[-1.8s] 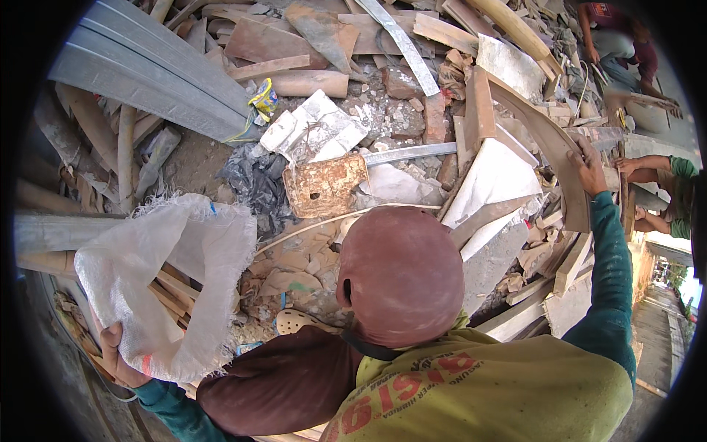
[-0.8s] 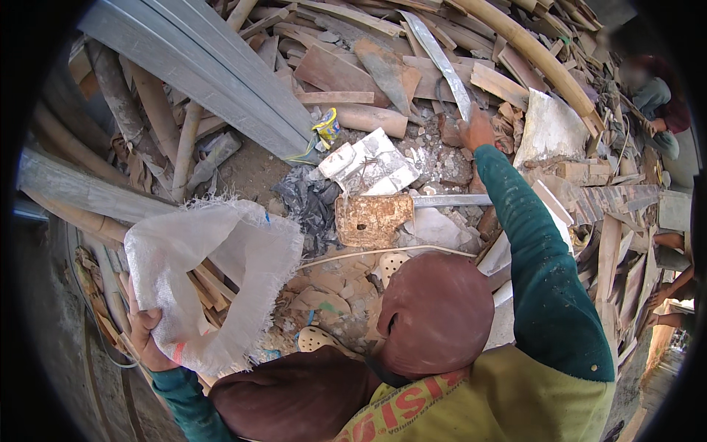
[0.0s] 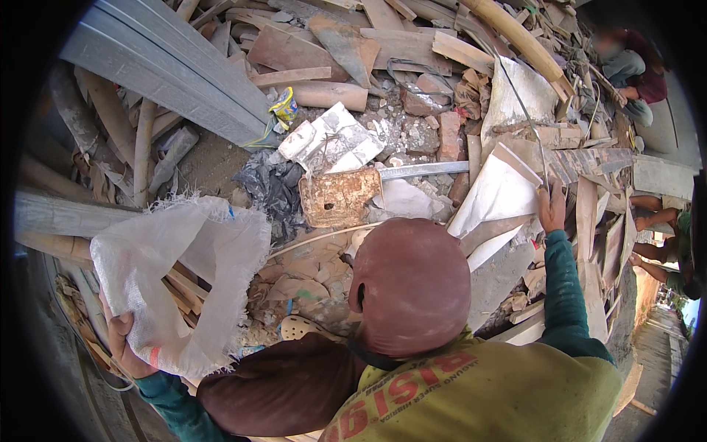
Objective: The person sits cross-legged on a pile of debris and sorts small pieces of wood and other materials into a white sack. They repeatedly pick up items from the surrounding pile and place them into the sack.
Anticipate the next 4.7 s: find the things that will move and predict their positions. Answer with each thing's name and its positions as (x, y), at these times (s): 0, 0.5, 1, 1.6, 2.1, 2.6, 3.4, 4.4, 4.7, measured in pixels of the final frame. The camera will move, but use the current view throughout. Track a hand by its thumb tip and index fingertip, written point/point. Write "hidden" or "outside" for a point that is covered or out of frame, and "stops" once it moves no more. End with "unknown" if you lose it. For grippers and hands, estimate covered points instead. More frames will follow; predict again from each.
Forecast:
white woven sack: (179, 285) (181, 286) (182, 287) (184, 287) (184, 287) (159, 315) (134, 335) (148, 339) (143, 339)
bent silver metal strip: (529, 119) (460, 133) (443, 134) (434, 167) (514, 31) (481, 30) hidden (69, 71) (55, 131)
straight silver metal strip: (425, 169) (425, 169) (425, 169) (423, 172) (491, 56) (453, 27) outside (50, 153) (54, 167)
left hand: (122, 317)/(112, 275) (122, 318)/(114, 279) (123, 320)/(117, 280) (125, 325)/(110, 278) (127, 328)/(112, 269) (144, 318)/(127, 249) (167, 322)/(148, 252) (174, 311)/(159, 250) (174, 326)/(159, 262)
right hand: (544, 190)/(546, 180) (540, 192)/(539, 168) (455, 148)/(453, 126) (431, 179)/(430, 160) (489, 67)/(487, 62) outside unknown

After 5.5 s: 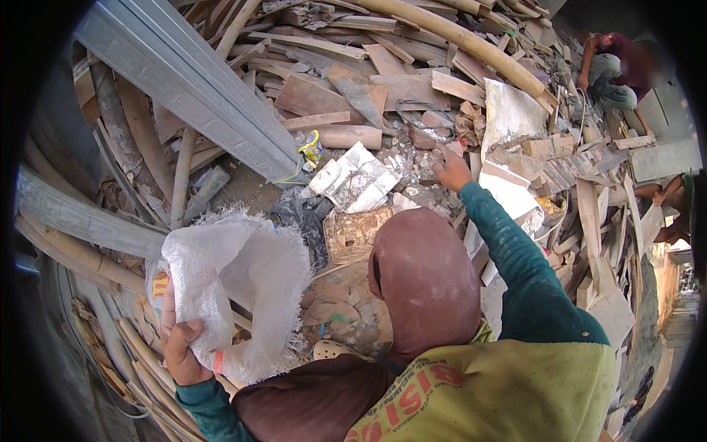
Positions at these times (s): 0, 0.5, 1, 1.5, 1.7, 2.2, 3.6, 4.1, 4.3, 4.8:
white woven sack: (230, 293) (242, 281) (242, 283) (245, 278) (246, 278) (252, 278) (242, 283) (241, 280) stops
plywood offcut with nails: (473, 69) (473, 69) (473, 69) (473, 69) (473, 69) (473, 69) (473, 69) (468, 67) (469, 66) (424, 49)
left hand: (193, 330)/(180, 269) (190, 303)/(179, 247) (185, 296)/(179, 248) (204, 279)/(190, 245) (195, 272)/(192, 250) (197, 270)/(203, 246) (201, 291)/(189, 246) (189, 293)/(176, 258) (182, 295)/(174, 273) (157, 295)/(173, 277)
right hand: (428, 163)/(435, 142) (442, 144)/(442, 123) (447, 182)/(445, 163) (485, 246)/(521, 218) (481, 248)/(516, 219) (480, 246)/(512, 216) (463, 116)/(465, 94) (456, 77)/(467, 63) (465, 75)/(472, 65) (444, 61)/(442, 52)

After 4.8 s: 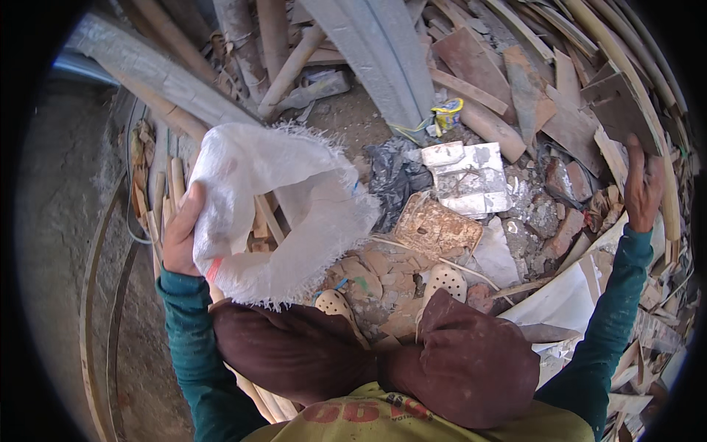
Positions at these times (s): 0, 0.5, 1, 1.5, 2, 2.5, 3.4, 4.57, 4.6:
white woven sack: (282, 212) (224, 234) (203, 247) (204, 229) (225, 225) (266, 224) (267, 226) (221, 235) (215, 236)
plywood offcut with nails: (621, 108) (333, 173) (264, 197) (240, 192) (290, 209) stops
small board with black face: hidden hidden hidden hidden (610, 157) (591, 81) (636, 179) (531, 46) (519, 44)
reddish-brown rectangular board: (473, 66) (473, 66) (473, 66) (473, 66) (473, 66) (473, 66) (473, 66) (480, 11) (464, 22)
left hand: (190, 188)/(221, 172) (148, 211)/(180, 187) (137, 234)/(164, 207) (107, 262)/(116, 226) (124, 245)/(136, 216) (174, 225)/(194, 206) (175, 236)/(198, 222) (145, 233)/(175, 205) (145, 236)/(175, 205)
right hand: (632, 140)/(633, 127) (365, 190)/(357, 170) (293, 198)/(266, 186) (251, 224)/(230, 211) (595, 160)/(611, 144) (593, 62)/(605, 55) (645, 164)/(659, 154) (533, 47)/(529, 14) (529, 56)/(523, 20)

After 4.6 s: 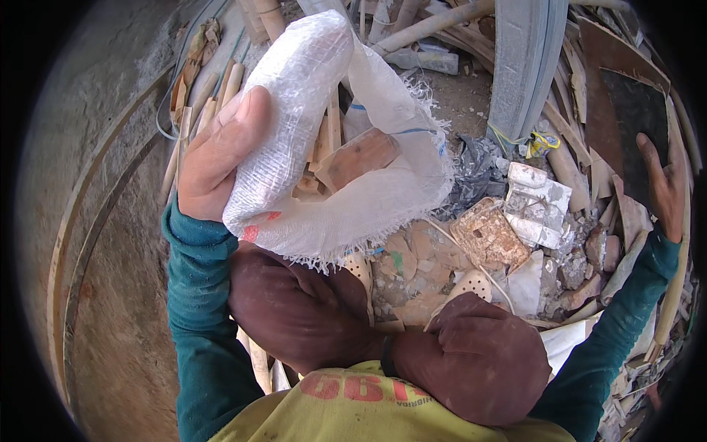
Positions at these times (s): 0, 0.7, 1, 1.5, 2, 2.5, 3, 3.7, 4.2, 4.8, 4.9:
white woven sack: (334, 144) (307, 167) (325, 149) (358, 159) (343, 145) (355, 140) (372, 125) (329, 142) (317, 140) (363, 142) (358, 143)
small board with black face: (637, 130) (375, 152) (370, 136) (327, 158) (346, 136) stops
reddish-brown rectangular board: (608, 88) (362, 178) (381, 149) (340, 172) hidden hidden hidden hidden hidden hidden hidden
thin brown wood scrap: hidden hidden hidden hidden hidden (634, 186) (630, 203) (403, 153) hidden hidden hidden
left hand: (239, 99)/(288, 87) (244, 128)/(289, 101) (274, 169)/(307, 134) (266, 144)/(300, 127) (227, 103)/(263, 83) (237, 73)/(282, 74) (260, 67)/(309, 61) (225, 112)/(258, 88) (215, 74)/(225, 73) (288, 55)/(316, 66) (283, 58)/(312, 70)
right hand: (637, 142)/(643, 113) (326, 115)/(332, 97) (349, 112)/(361, 96) (329, 103)/(351, 87) (404, 145)/(393, 134) (640, 182)/(646, 190) (622, 255)/(616, 238) (337, 174)/(341, 151) (659, 244)/(666, 224) (658, 239)/(661, 212) (657, 243)/(660, 221)

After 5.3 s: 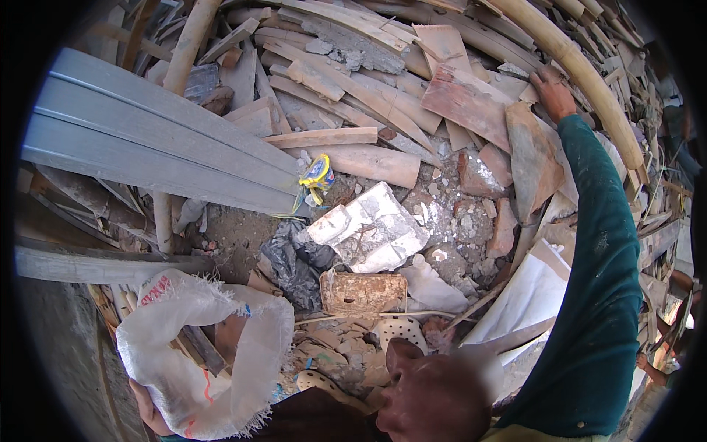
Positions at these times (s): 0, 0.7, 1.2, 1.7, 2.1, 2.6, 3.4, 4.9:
white woven sack: (205, 354) (207, 350) (184, 373) (182, 370) (186, 357) (188, 358) (164, 406) (173, 412)
small square plywood piece: (537, 86) (525, 64) (352, 198) (233, 301) stops
pale pinkish plywood piece: (443, 46) (443, 46) (443, 46) (443, 46) (443, 42) (504, 39) (213, 389) (218, 372)
left hand: (131, 380)/(143, 359) (128, 367)/(143, 347) (125, 373)/(136, 353) (117, 399)/(114, 374) (119, 384)/(120, 360) (120, 388)/(122, 365) (125, 416)/(130, 394) (125, 421)/(132, 401)
right hand: (541, 87)/(535, 76) (549, 76)/(546, 66) (356, 261)/(355, 212) (225, 290)/(206, 275) (458, 54)/(472, 50) (508, 68)/(509, 63) (229, 374)/(206, 386) (241, 355)/(217, 360)

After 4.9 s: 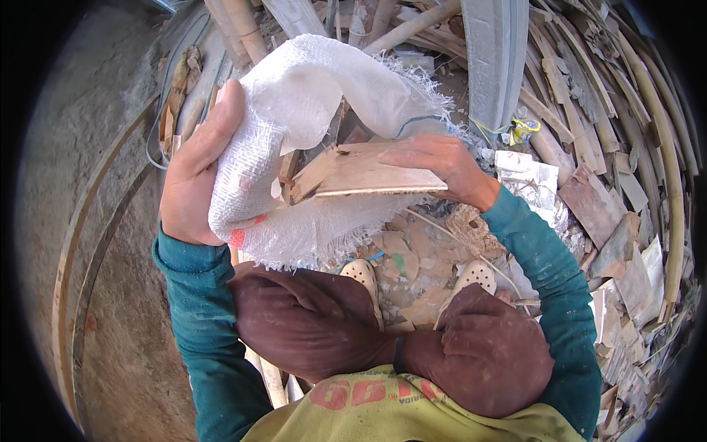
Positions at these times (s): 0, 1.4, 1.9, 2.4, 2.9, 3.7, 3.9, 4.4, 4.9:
white woven sack: (320, 144) (388, 152) (393, 138) (398, 142) (380, 139) (380, 142) (387, 146) (390, 147) (372, 145)
wide reddish plywood plank: (599, 215) (599, 215) (599, 215) (599, 215) (599, 215) (599, 215) (599, 215) (601, 238) (612, 382)
pale pinkish plywood piece: (370, 171) (340, 159) stops
small tan wood scraps: hidden (647, 186) (626, 179) (622, 171) (657, 172) (351, 112) (379, 165) (391, 151) (391, 151)
left hand: (220, 91)/(267, 88) (295, 82)/(327, 100) (324, 49)/(352, 73) (330, 57)/(356, 81) (291, 61)/(325, 75) (262, 87)/(314, 71) (263, 87)/(306, 62) (282, 72)/(330, 67) (274, 67)/(311, 63)
right hand: (406, 178)/(387, 159) (538, 138)/(526, 123) (634, 195)/(638, 182) (624, 186)/(628, 175) (660, 188)/(663, 179) (331, 138)/(327, 124) (370, 172)/(361, 149) (609, 245)/(619, 230) (615, 402)/(623, 393)

